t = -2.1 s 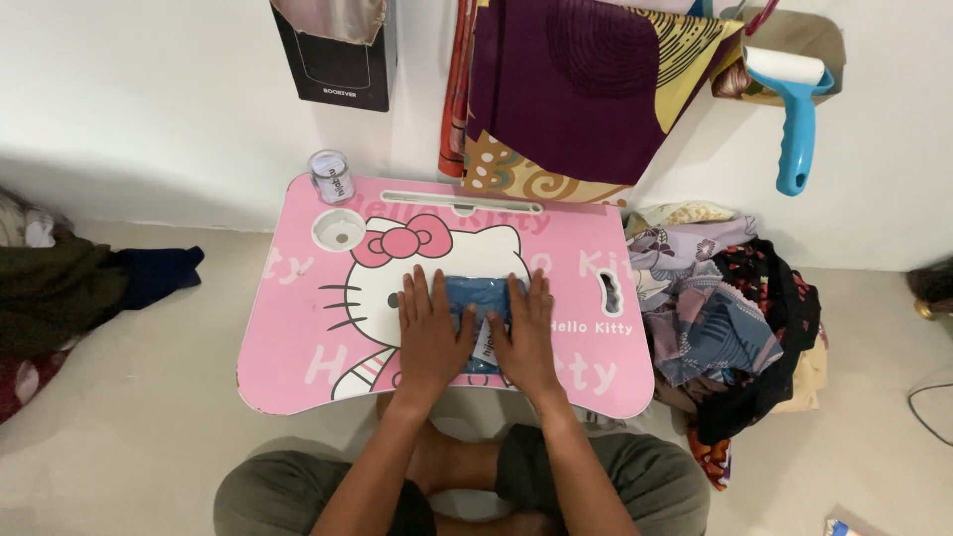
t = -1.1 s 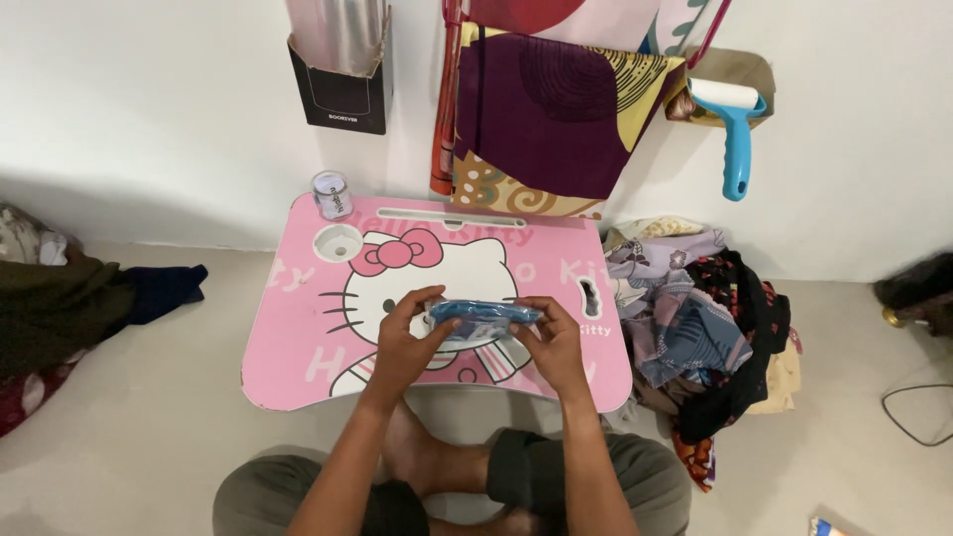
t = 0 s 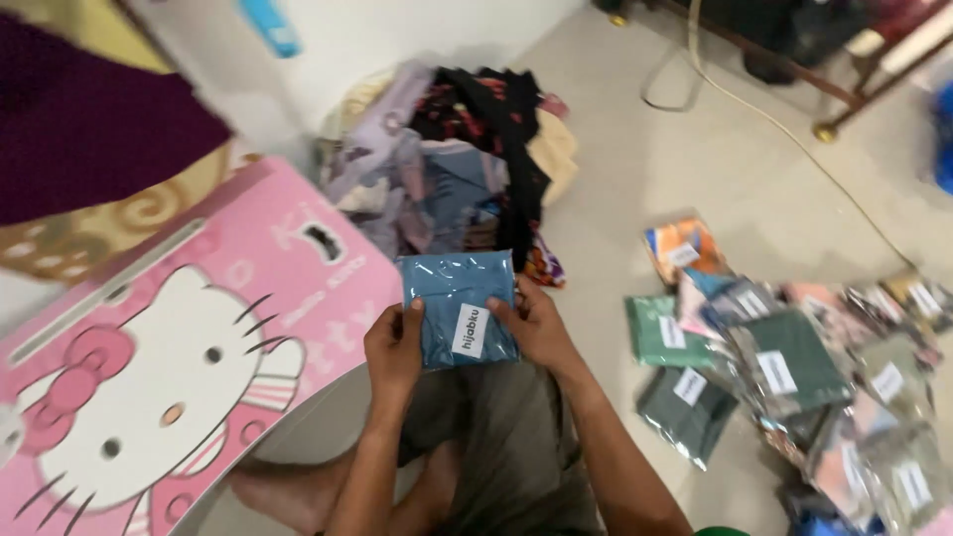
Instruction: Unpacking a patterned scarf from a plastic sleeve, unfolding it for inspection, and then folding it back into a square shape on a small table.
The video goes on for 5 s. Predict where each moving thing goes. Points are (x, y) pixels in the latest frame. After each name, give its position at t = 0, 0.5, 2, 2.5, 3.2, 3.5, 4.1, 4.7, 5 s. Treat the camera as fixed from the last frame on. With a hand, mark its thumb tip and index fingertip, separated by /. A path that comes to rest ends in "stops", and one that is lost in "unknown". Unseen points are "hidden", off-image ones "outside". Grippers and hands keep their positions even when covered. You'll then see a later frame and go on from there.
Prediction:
teal scarf in plastic sleeve: (460, 308) (786, 369) (882, 500) stops
blue and mauve patchwork scarf: (451, 194) (451, 194) (661, 155) (606, 245) (614, 230) (582, 153) (592, 173) stops
navy and pink floral scarf: hidden hidden (622, 262) (622, 262) (622, 262) (622, 262) (615, 186) (626, 385) (574, 410)
left hand: (413, 301)/(424, 318) (668, 371)/(664, 353) (478, 461)/(478, 431) (490, 469)/(486, 429) (502, 401)/(506, 371) (405, 339)/(394, 311) (407, 330)/(394, 314) (507, 413)/(475, 334) (502, 484)/(538, 457)
right hand: (485, 302)/(489, 291) (806, 395)/(797, 401) (721, 158)/(709, 169) (661, 235)/(663, 245) (591, 283)/(596, 283) (617, 129)/(622, 112) (639, 154)/(641, 163) (879, 515)/(862, 498) (675, 253)/(671, 262)

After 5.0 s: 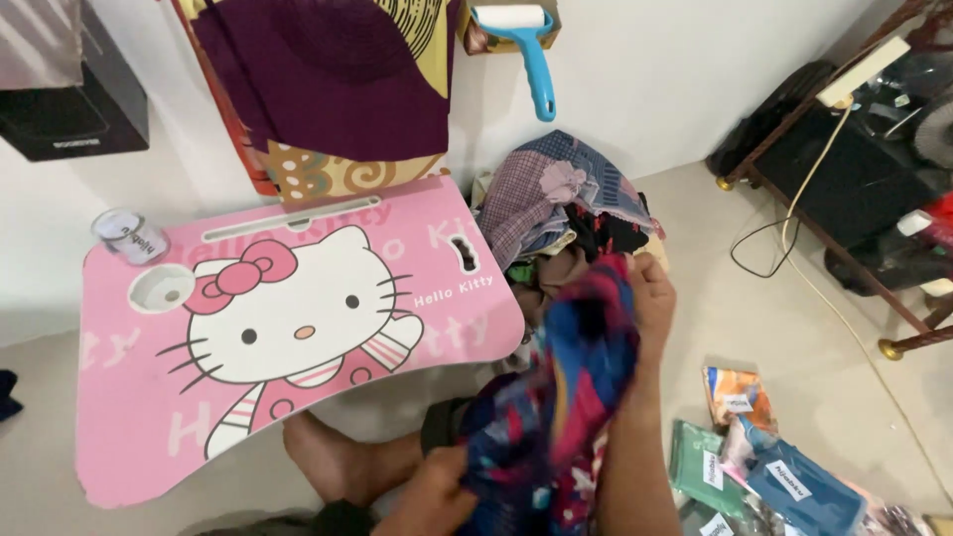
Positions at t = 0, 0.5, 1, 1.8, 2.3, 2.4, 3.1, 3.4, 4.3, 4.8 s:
navy and pink floral scarf: (551, 409) (455, 457) (447, 487) (432, 471) (437, 468) (436, 468) (372, 475) (346, 481) (399, 456) (399, 468)
left hand: (483, 489)/(517, 458) (315, 493)/(315, 446) (391, 471)/(393, 464) (356, 433)/(320, 420) (398, 460)/(401, 457) (382, 461)/(385, 454) outside outside (441, 482)/(390, 404) (310, 432)/(312, 412)
right hand: (630, 264)/(627, 272) (563, 311)/(565, 320) (437, 451)/(419, 440) (464, 385)/(449, 382) (412, 437)/(394, 446) (422, 424)/(422, 442) (623, 280)/(620, 277) (593, 321)/(597, 332) (497, 386)/(484, 338) (481, 346)/(487, 351)

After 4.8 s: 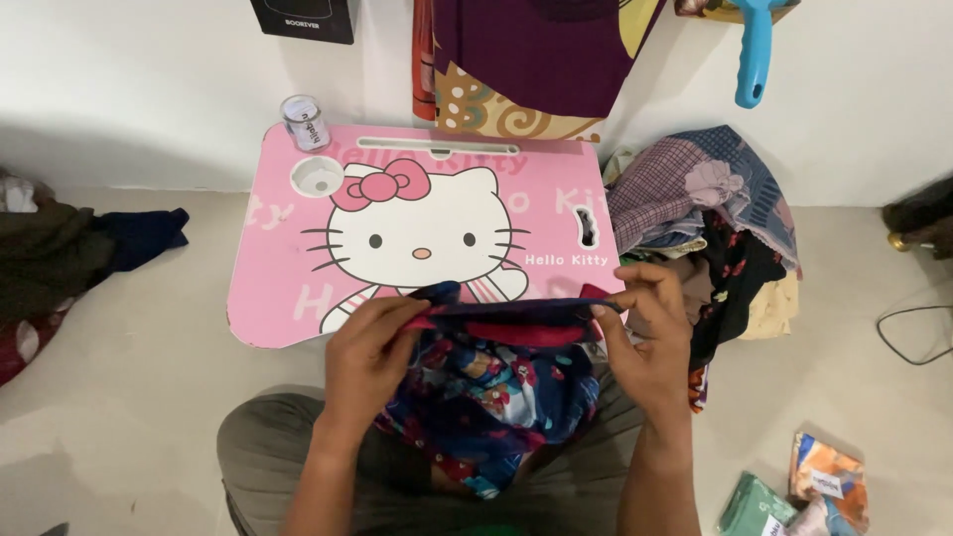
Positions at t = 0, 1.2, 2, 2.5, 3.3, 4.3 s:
navy and pink floral scarf: (491, 380) (481, 391) (481, 399) (477, 403) (482, 388) (480, 389)
left hand: (418, 323)/(427, 305) (478, 318)/(479, 366) (483, 361)/(479, 349) (512, 374)/(504, 358) (408, 313)/(415, 346) (372, 327)/(377, 365)
right hand: (596, 300)/(601, 306) (561, 314)/(569, 286) (522, 364)/(527, 359) (556, 331)/(563, 343) (597, 280)/(610, 273) (592, 315)/(607, 325)

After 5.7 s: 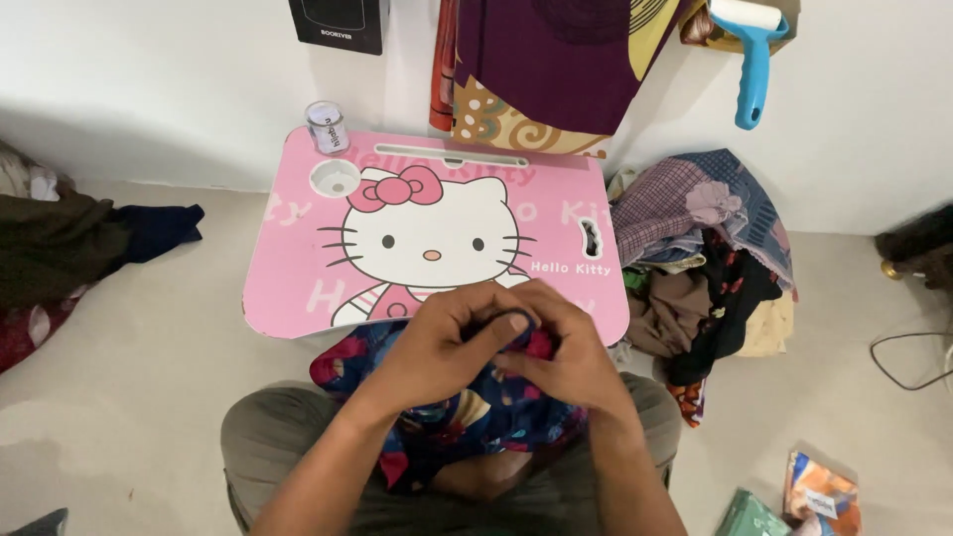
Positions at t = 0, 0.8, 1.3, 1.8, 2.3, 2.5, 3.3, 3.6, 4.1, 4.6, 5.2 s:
navy and pink floral scarf: (462, 402) (476, 393) (530, 372) (504, 362) (459, 381) (463, 388) (474, 380) (470, 377) (468, 393) (487, 389) (487, 391)
left hand: (518, 326)/(529, 330) (556, 419)/(546, 369) (393, 349)/(396, 312) (161, 299)/(172, 259) (306, 311)/(311, 330) (333, 316)/(335, 339) (427, 331)/(426, 292) (426, 327)/(445, 292) (417, 353)/(429, 314) (462, 357)/(485, 317) (488, 367)/(499, 350)
right hand: (502, 367)/(496, 304) (625, 346)/(619, 328) (767, 306)/(781, 306) outside (593, 299)/(605, 285) (590, 294)/(604, 304) (514, 343)/(501, 331) (469, 397)/(483, 326) (517, 363)/(518, 375) (526, 365)/(513, 350) (533, 364)/(515, 347)

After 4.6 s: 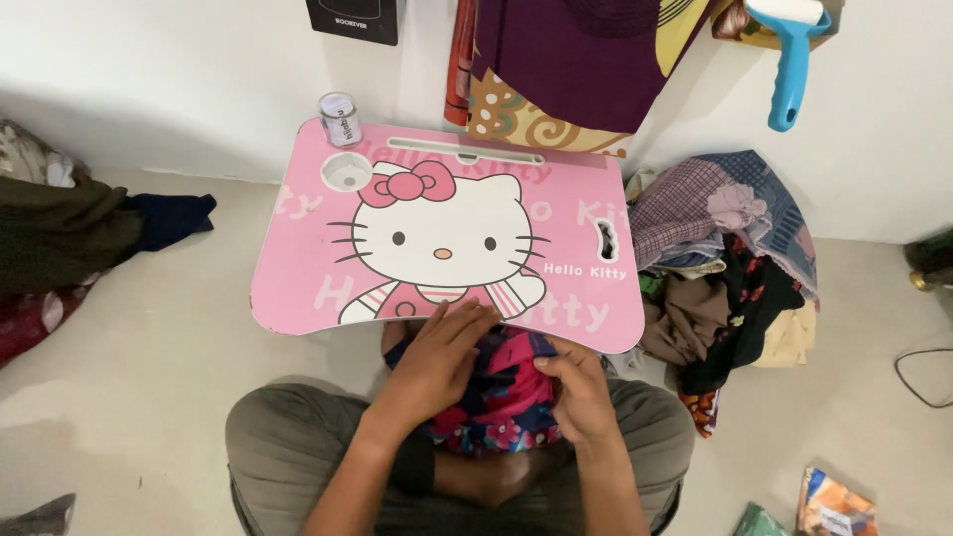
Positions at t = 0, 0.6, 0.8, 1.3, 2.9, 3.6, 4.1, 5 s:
navy and pink floral scarf: (499, 390) (499, 392) (493, 391) (503, 406) (412, 392) (450, 312) (448, 319) (450, 343)
left hand: (473, 357)/(498, 316) (501, 368)/(512, 351) (475, 343)/(485, 332) (491, 383)/(510, 377) outside (205, 260)/(173, 226) (188, 272)/(169, 246) (492, 331)/(473, 258)
right hand: (539, 366)/(526, 350) (547, 366)/(528, 347) (543, 361)/(531, 353) (552, 353)/(554, 336) outside (762, 262)/(775, 247) (747, 269)/(763, 261) (554, 310)/(554, 295)

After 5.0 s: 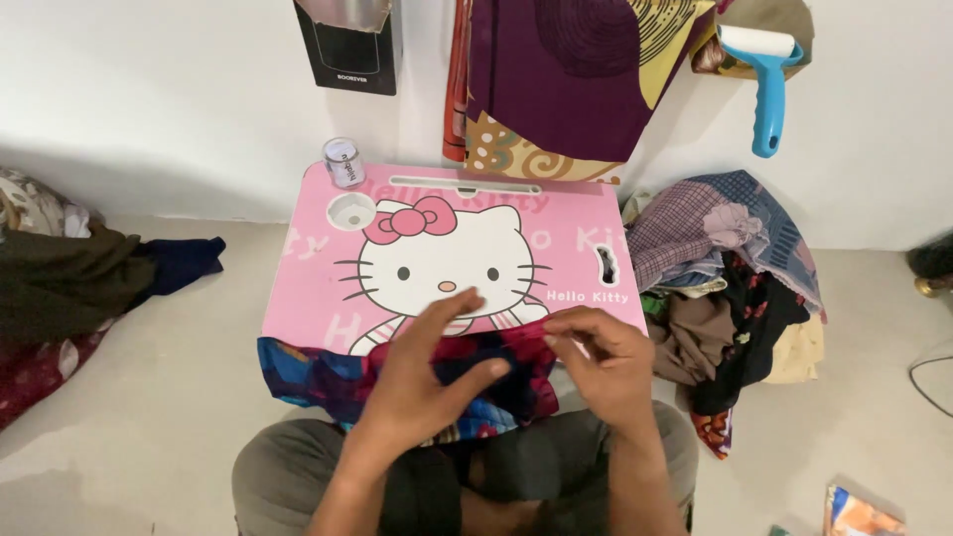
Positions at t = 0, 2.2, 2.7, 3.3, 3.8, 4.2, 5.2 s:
navy and pink floral scarf: (454, 380) (439, 365) (454, 402) (465, 401) (462, 382) (455, 381) (436, 380)
left hand: (493, 369)/(472, 298) outside/(16, 338) (490, 386)/(482, 329) (441, 332)/(453, 314) (387, 322)/(411, 311) (430, 326)/(444, 314) (386, 313)/(396, 280)
right hand: (555, 344)/(553, 329) (668, 259)/(702, 266) (512, 359)/(533, 361) (505, 399)/(515, 389) (545, 328)/(544, 321) (512, 331)/(520, 314) (449, 458)/(470, 458)

